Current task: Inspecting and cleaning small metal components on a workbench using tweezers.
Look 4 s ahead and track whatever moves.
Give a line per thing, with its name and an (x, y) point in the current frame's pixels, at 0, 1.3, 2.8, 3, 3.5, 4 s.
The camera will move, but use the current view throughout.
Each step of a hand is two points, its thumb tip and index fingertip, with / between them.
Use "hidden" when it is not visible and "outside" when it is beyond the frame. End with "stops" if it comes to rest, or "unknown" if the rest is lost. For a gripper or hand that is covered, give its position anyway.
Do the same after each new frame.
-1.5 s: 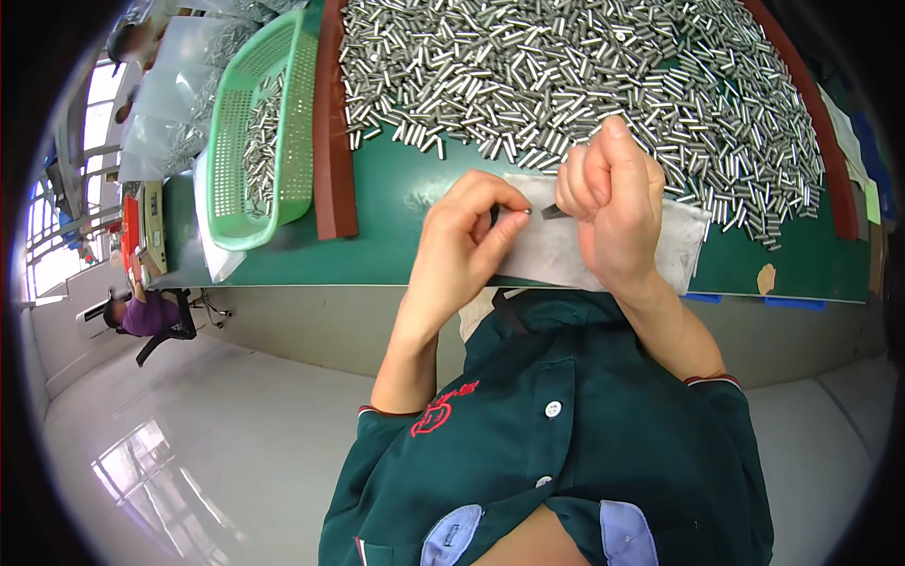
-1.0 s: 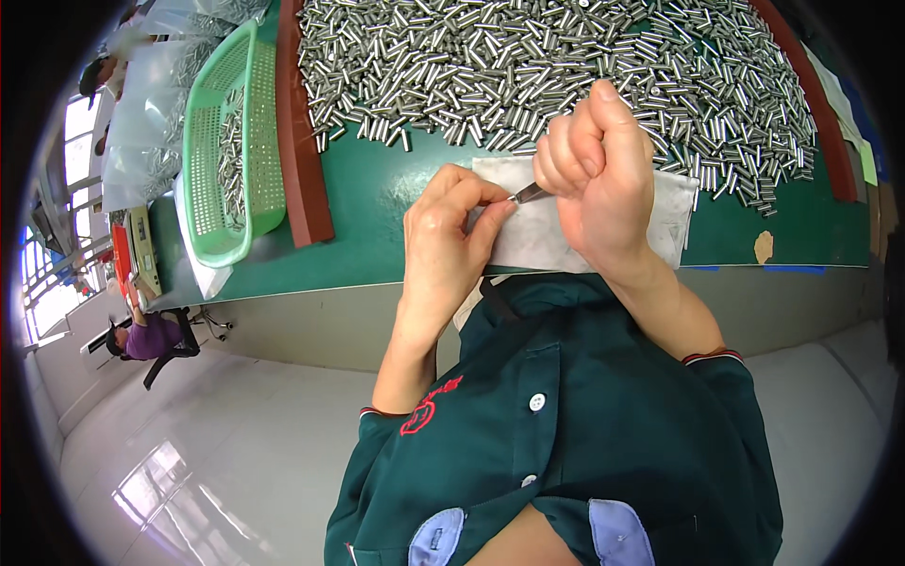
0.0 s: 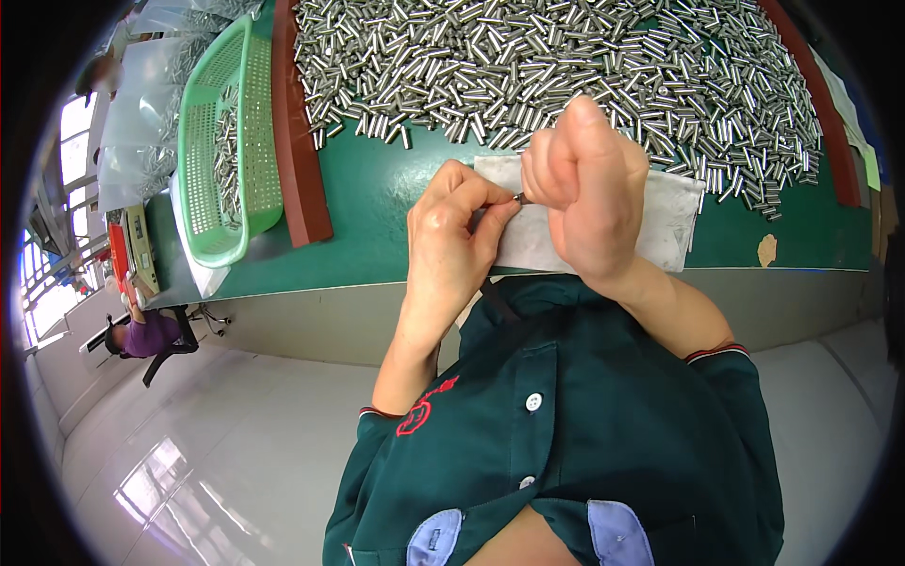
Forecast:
small metal pin: hidden hidden (401, 136) (405, 138) (416, 146) (400, 172)
left hand: (504, 207)/(498, 202) (399, 150)/(396, 137) (412, 136)/(394, 135) (404, 131)/(398, 138) (408, 150)/(421, 131) (384, 130)/(406, 141)

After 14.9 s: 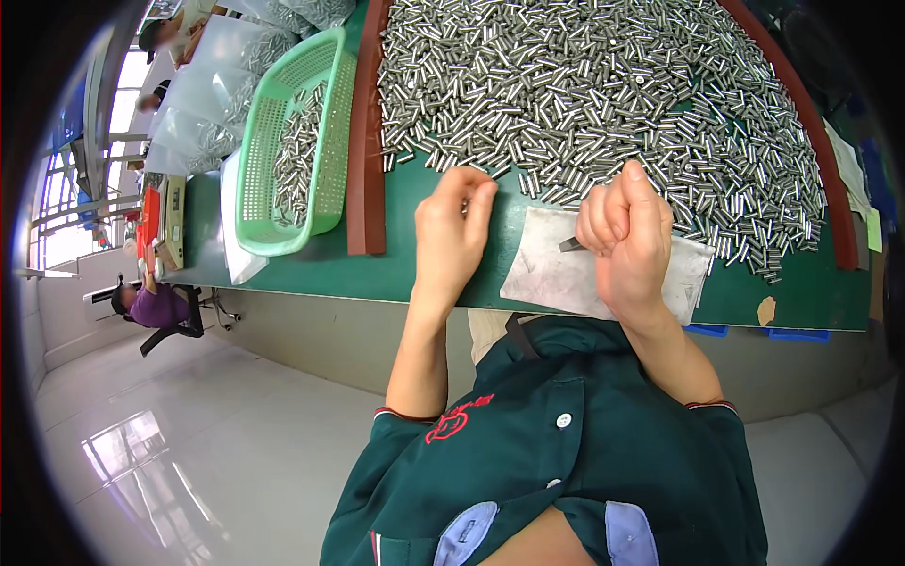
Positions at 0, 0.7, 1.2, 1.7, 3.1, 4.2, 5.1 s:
small bunch of metal pins: (465, 207) (473, 188) (485, 202) (535, 250) (534, 249) (465, 216) (470, 185)
left hand: (485, 188)/(480, 187) (468, 185)/(479, 180) (476, 196)/(487, 198) (535, 249)/(525, 241) (536, 249)/(526, 249) (436, 193)/(462, 203) (497, 176)/(488, 181)

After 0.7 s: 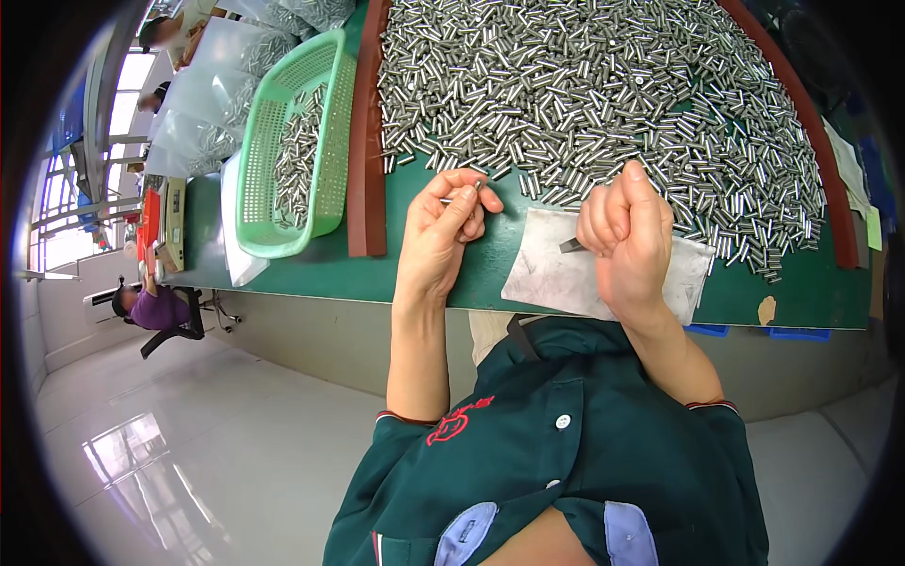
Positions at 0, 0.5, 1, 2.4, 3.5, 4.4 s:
small bunch of metal pins: (474, 190) (486, 204) (536, 251) (535, 251) (466, 217) (471, 186)
left hand: (469, 187)/(480, 181) (477, 197)/(488, 200) (536, 250)/(526, 242) (537, 251)/(527, 250) (437, 194)/(463, 205) (498, 178)/(489, 182)

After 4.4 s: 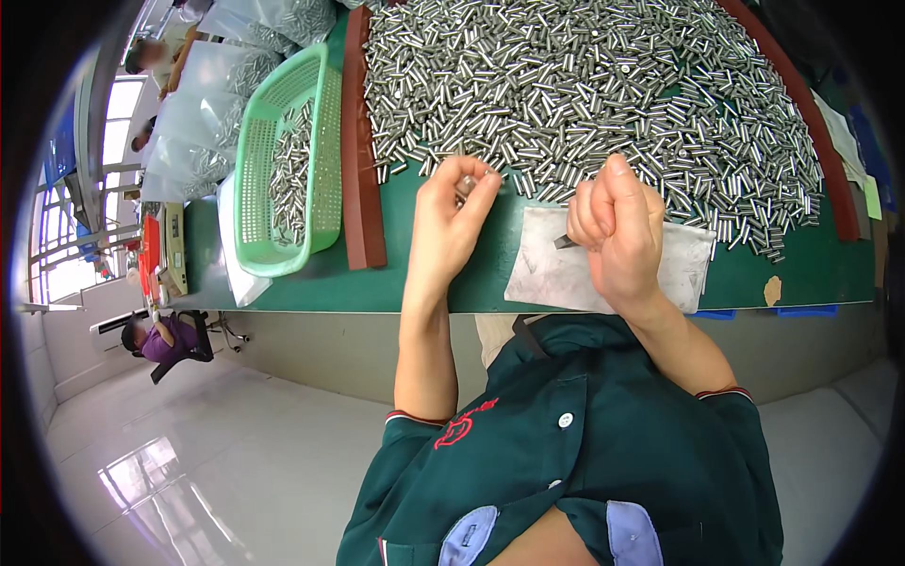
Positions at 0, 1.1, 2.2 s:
small bunch of metal pins: (464, 190) (502, 240) (519, 251)
left hand: (491, 179)/(483, 184) (525, 234)/(521, 228) (536, 244)/(526, 246)

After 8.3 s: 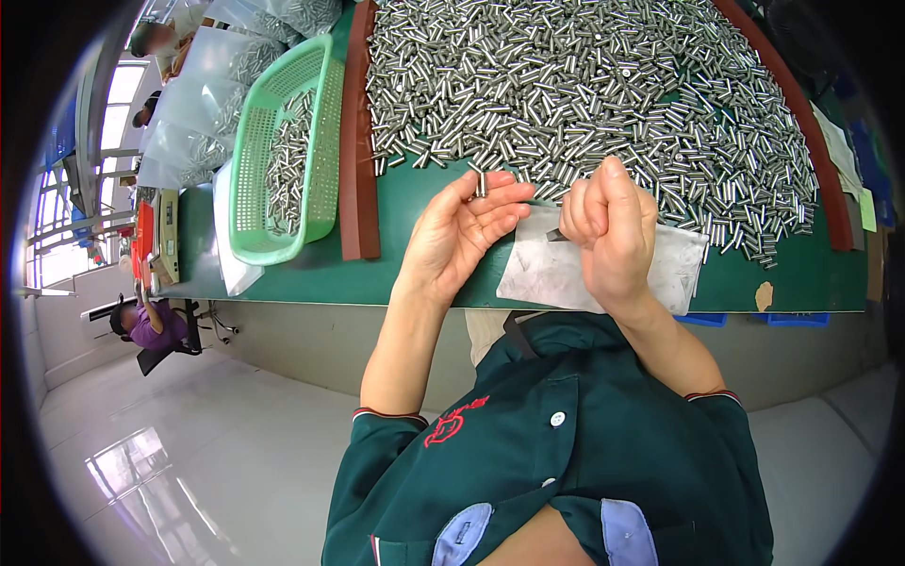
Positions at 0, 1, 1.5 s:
left hand: (456, 171)/(503, 181) (472, 173)/(456, 175) (459, 173)/(462, 165)

